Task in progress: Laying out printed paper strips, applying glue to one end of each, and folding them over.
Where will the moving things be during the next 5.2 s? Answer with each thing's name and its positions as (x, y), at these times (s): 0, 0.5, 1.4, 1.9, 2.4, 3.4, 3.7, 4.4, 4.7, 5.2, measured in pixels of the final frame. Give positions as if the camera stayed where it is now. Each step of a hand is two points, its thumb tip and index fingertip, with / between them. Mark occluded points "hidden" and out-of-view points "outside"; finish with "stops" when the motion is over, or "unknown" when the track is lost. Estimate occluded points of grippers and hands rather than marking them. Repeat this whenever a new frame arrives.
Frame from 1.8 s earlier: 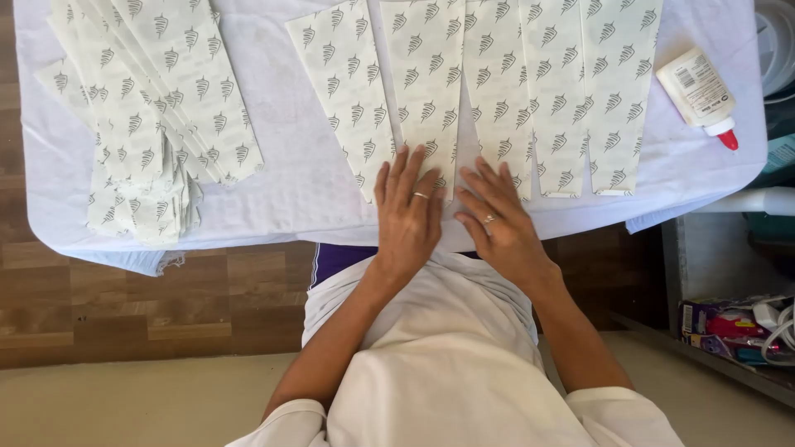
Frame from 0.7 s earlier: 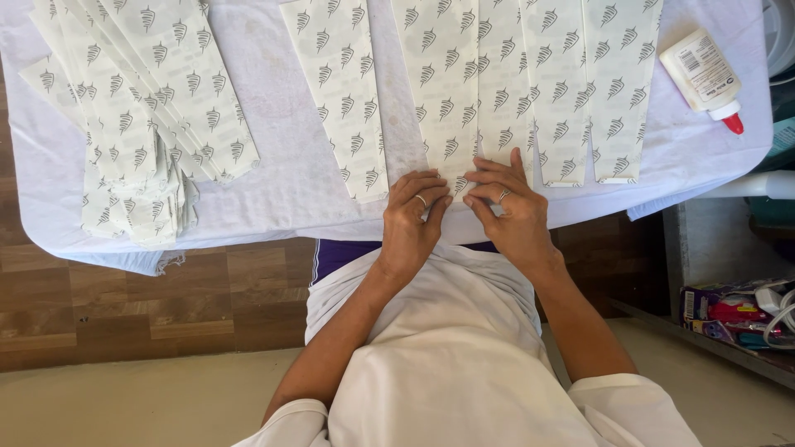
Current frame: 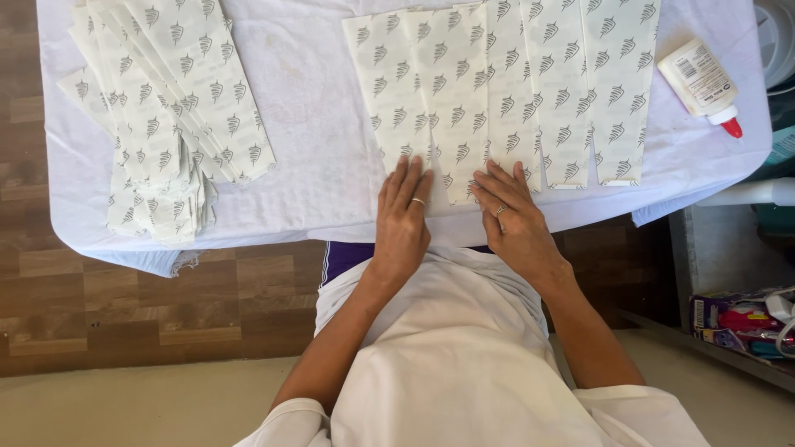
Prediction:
leaf-printed paper strip: (391, 107) (390, 106) (394, 111) (407, 109) stops
leaf-printed paper strip: hidden hidden (202, 91) (330, 85) (352, 108) (358, 113) (366, 112) stops
leaf-printed paper strip: hidden hidden hidden (205, 91) (205, 91) (205, 91) (206, 96) (294, 109) (295, 116) (297, 117)
left hand: (414, 199)/(430, 174) (422, 213)/(413, 192) (380, 202)/(394, 192) (376, 209)/(355, 182) (365, 216)/(356, 191) (332, 202)/(344, 193) (311, 183)/(283, 164) (323, 223)/(314, 201) (319, 224)/(315, 213) (309, 211)/(309, 206)
right hand: (485, 200)/(470, 185) (468, 196)/(458, 180) (423, 202)/(419, 196) (429, 204)/(413, 189) (398, 209)/(386, 196) (379, 206)/(378, 200) (382, 209)/(373, 200) (345, 213)/(333, 202) (327, 222)/(328, 211) (333, 210)/(339, 209)

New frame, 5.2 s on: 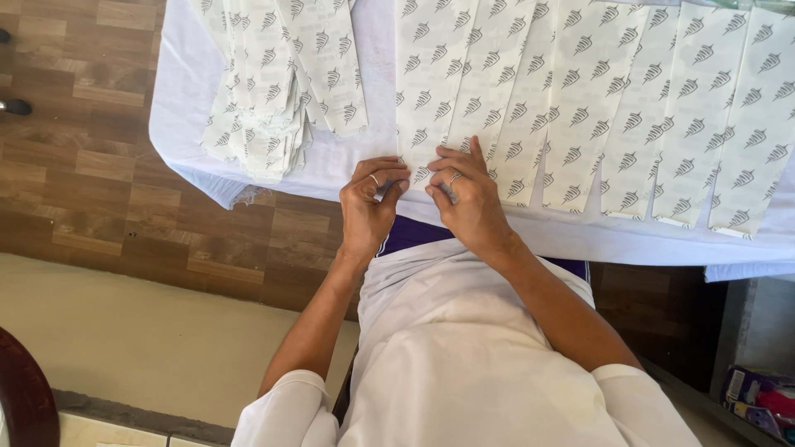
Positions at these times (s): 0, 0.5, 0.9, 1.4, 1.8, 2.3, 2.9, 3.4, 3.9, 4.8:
leaf-printed paper strip: (327, 45) (333, 44) (394, 68) (386, 71) (383, 74) (384, 78) (396, 79) stops
leaf-printed paper strip: hidden hidden (318, 46) (318, 46) (318, 46) (318, 46) (319, 34) (326, 64) (350, 72) (338, 70)
left hand: (407, 180)/(410, 175) (391, 152)/(370, 123) (399, 190)/(394, 159) (369, 186)/(371, 168) (368, 179)/(366, 172) (366, 176)/(364, 168) (351, 84)/(286, 25) (331, 97)/(306, 53) (318, 120)/(321, 114) (321, 175)/(318, 168)
right hand: (427, 185)/(434, 186) (430, 187)/(427, 175) (429, 186)/(424, 172) (375, 186)/(380, 176) (375, 183)/(382, 180) (384, 180)/(388, 178) (387, 177)/(386, 176) (387, 178)/(380, 176) (382, 177)/(375, 170) (329, 177)/(334, 173)

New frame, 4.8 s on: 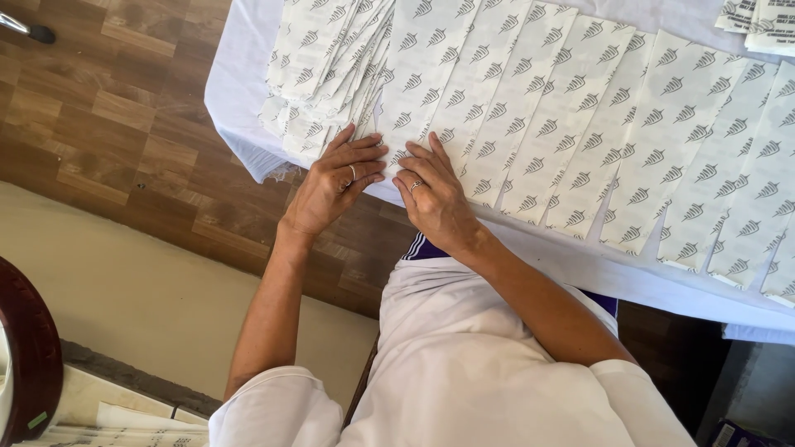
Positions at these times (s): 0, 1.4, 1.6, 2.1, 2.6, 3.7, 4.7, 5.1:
left hand: (389, 175)/(387, 167) (503, 180)/(530, 183) (725, 232)/(763, 236) outside (772, 302)/outside (788, 282)/outside (763, 256)/(785, 261) (721, 287)/(751, 269)
right hand: (394, 178)/(399, 174) (776, 193)/(785, 199) outside outside outside outside outside outside

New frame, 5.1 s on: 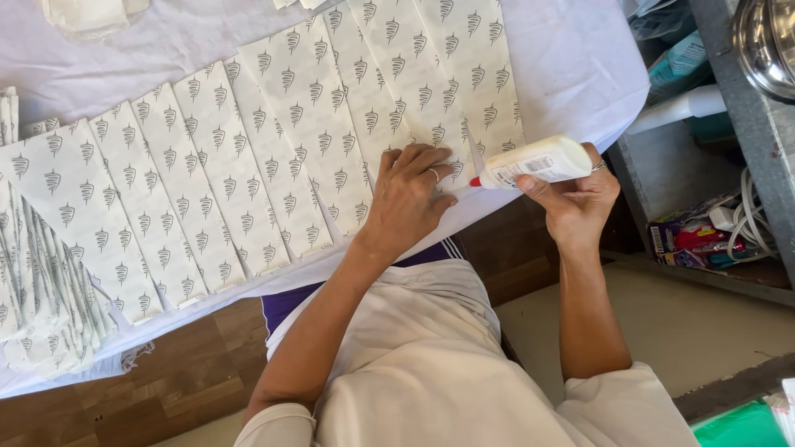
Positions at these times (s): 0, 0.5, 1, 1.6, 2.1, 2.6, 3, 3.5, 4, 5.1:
white glue bottle with red cap: (534, 165) (539, 163) (500, 169) (487, 176) (453, 188) (444, 189) (491, 177) (399, 207) (414, 201) (350, 225)
left hand: (449, 199)/(450, 173) (453, 188)/(449, 171) (434, 176)/(450, 171) (404, 208)/(401, 194) (407, 220)/(399, 195) (389, 201)/(399, 193) (366, 200)/(385, 192) (355, 250)/(348, 222) (352, 238)/(346, 220) (304, 260)/(297, 250)
right hand: (524, 178)/(547, 161) (528, 174)/(553, 157) (489, 182)/(512, 163) (481, 184)/(503, 163) (450, 201)/(470, 178) (445, 202)/(463, 180) (490, 184)/(511, 158) (400, 220)/(417, 195) (421, 210)/(435, 185) (367, 230)/(379, 205)

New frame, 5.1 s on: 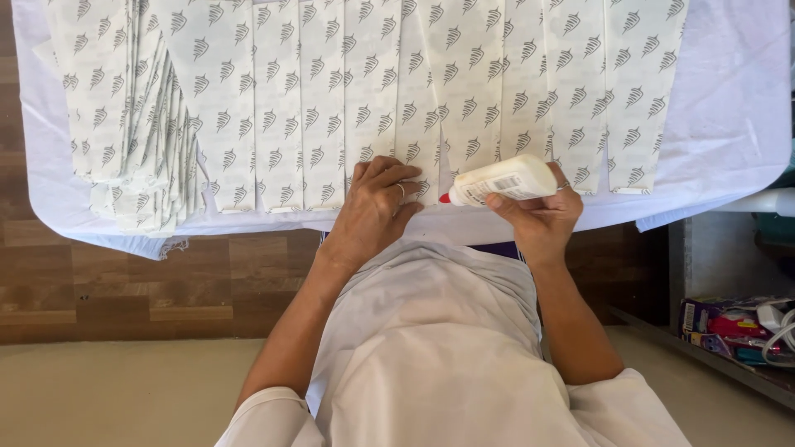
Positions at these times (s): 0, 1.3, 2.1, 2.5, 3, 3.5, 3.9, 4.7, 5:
white glue bottle with red cap: (502, 183) (478, 185) (398, 183) (442, 179) (404, 183) (390, 179) (338, 182) (349, 181) (388, 177)
left hand: (416, 205)/(417, 192) (393, 190)/(414, 192) (355, 221)/(354, 198) (358, 208)/(354, 196) (339, 200)/(354, 197) (300, 205)/(300, 201) (305, 222)/(299, 201) (296, 206)/(298, 202) (288, 204)/(296, 200)
right hand: (490, 197)/(514, 177) (471, 199)/(491, 178) (387, 201)/(406, 180) (436, 195)/(453, 171) (395, 200)/(414, 177) (386, 195)/(402, 173) (332, 200)/(345, 179) (343, 198)/(357, 176) (383, 192)/(399, 172)

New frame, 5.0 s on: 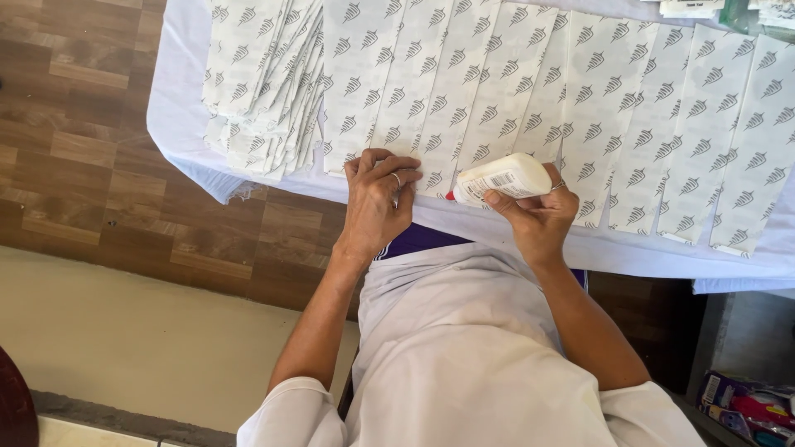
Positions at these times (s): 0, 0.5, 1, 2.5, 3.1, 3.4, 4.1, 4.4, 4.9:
white glue bottle with red cap: (502, 180) (437, 168) (444, 165) (353, 142) (378, 146) (365, 145) (472, 112) (758, 108) (681, 9)
left hand: (408, 183)/(420, 180) (376, 188)/(377, 174) (377, 193)/(378, 173) (321, 187)/(325, 165) (326, 172)/(329, 157) (321, 174)/(328, 159) (312, 174)/(335, 159) (375, 143)/(396, 128) (511, 144)/(529, 131)
right hand: (492, 194)/(514, 178) (425, 184)/(444, 164) (429, 181)/(449, 159) (345, 159)/(359, 135) (367, 161)/(382, 138) (354, 164)/(370, 140) (462, 123)/(481, 108) (772, 103)/outside (675, 14)/outside

